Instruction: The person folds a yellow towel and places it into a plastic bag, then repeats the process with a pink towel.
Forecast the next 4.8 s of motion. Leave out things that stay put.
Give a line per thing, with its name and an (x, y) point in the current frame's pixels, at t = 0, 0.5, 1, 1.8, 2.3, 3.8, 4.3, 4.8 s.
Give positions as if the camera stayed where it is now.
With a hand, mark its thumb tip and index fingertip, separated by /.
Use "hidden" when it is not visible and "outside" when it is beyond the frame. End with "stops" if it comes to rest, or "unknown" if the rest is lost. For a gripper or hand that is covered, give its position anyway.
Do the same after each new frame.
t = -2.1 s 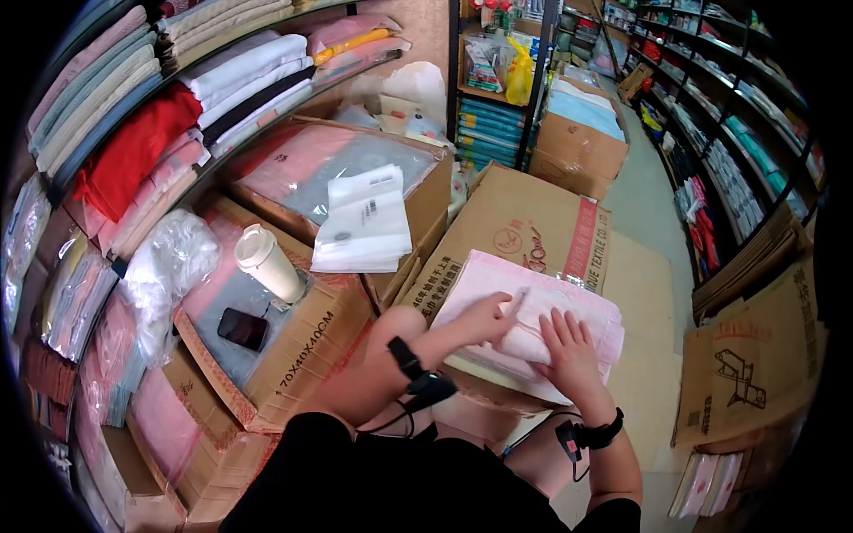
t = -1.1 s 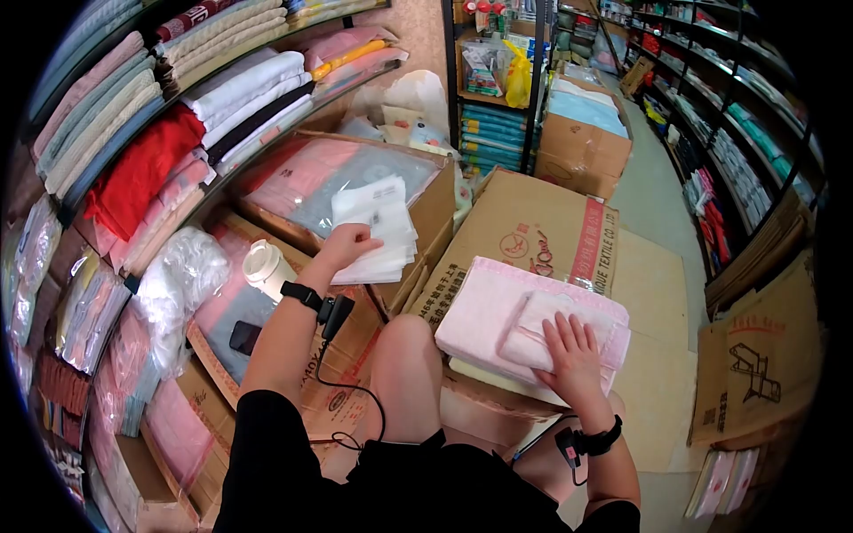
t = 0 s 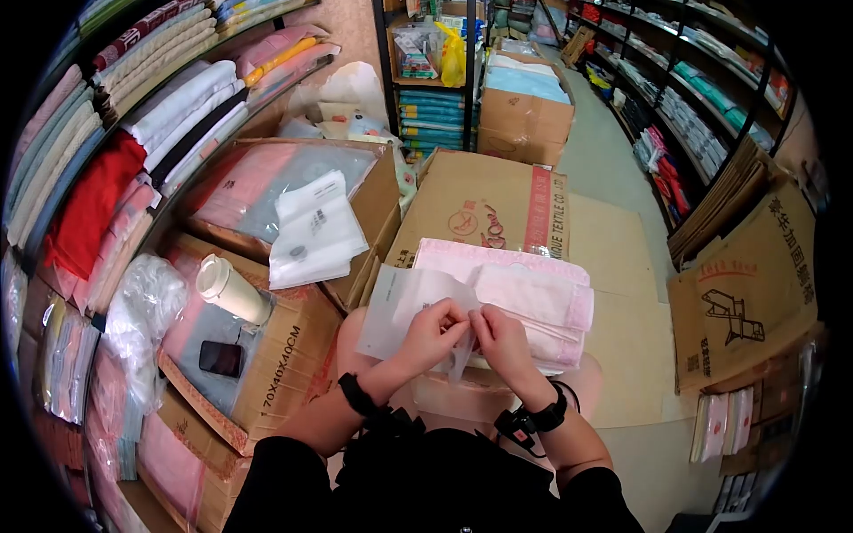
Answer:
folded pink towel: (525, 304) (525, 304) (525, 304) (525, 304) (525, 304) (525, 304) (516, 298) (516, 284)
translucent plastic bag: (416, 314) (422, 307) (436, 291) (446, 331) (436, 323) (409, 311) stops
left hand: (465, 321)/(461, 320) (427, 325)/(420, 316) (435, 325)/(435, 314) (486, 411)/(496, 397) (415, 353)/(424, 345) (393, 336)/(395, 328) (397, 334)/(398, 329) (401, 337)/(402, 332)
right hand: (470, 313)/(477, 321) (474, 320)/(484, 330) (452, 334)/(455, 328) (415, 337)/(421, 298) (435, 368)/(422, 342) (526, 301)/(526, 276) (531, 289)/(528, 261) (530, 269)/(529, 251)

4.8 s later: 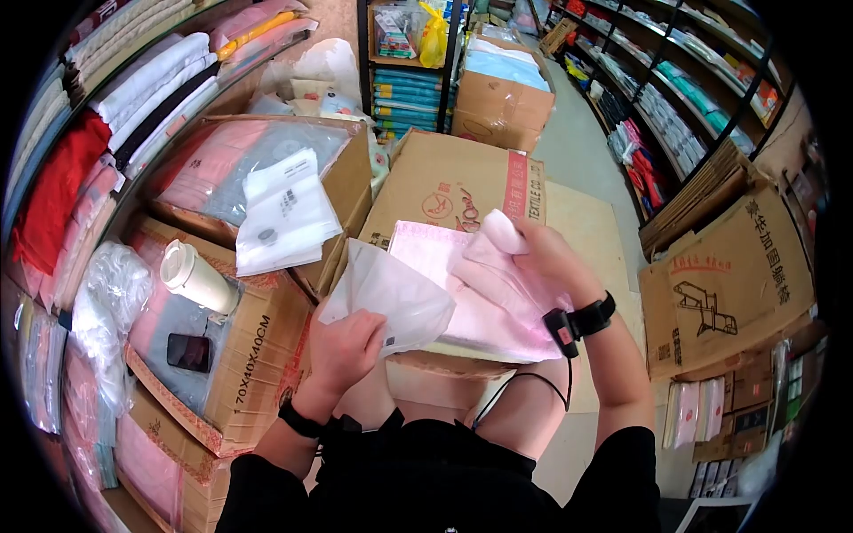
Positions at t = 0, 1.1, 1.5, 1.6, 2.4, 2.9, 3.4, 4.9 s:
folded pink towel: (504, 272) (596, 288) (539, 329) (531, 329) (516, 345) (502, 322) (488, 316) (509, 308)
translucent plastic bag: (389, 298) (452, 258) (441, 267) (436, 266) (420, 262) (421, 257) (432, 261) (423, 256)
left hand: (380, 327)/(381, 322) (440, 262)/(436, 255) (480, 278)/(476, 271) (472, 273)/(470, 271) (450, 258)/(452, 249) (449, 277)/(459, 282) (457, 305)/(468, 290) (484, 278)/(472, 274)
right hand: (513, 256)/(511, 237) (583, 282)/(597, 241) (523, 335)/(532, 292) (517, 335)/(527, 294) (504, 360)/(496, 326) (491, 330)/(491, 289) (484, 328)/(489, 296) (500, 302)/(507, 262)

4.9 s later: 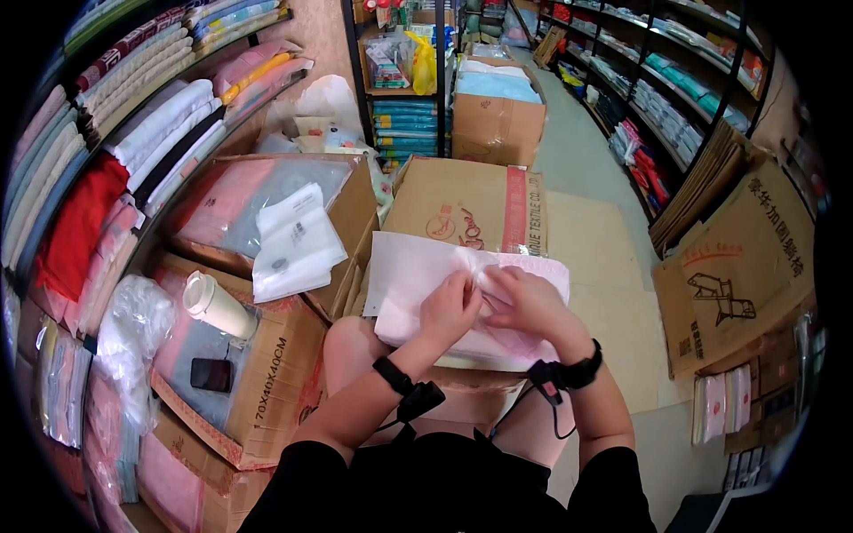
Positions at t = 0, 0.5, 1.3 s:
folded pink towel: (488, 309) (500, 306) (509, 280)
translucent plastic bag: (420, 273) (419, 265) (484, 241)
left hand: (479, 289)/(467, 286) (490, 261)/(478, 249) (497, 291)/(487, 284)
right hand: (496, 310)/(499, 272) (514, 320)/(520, 284) (532, 304)/(539, 282)

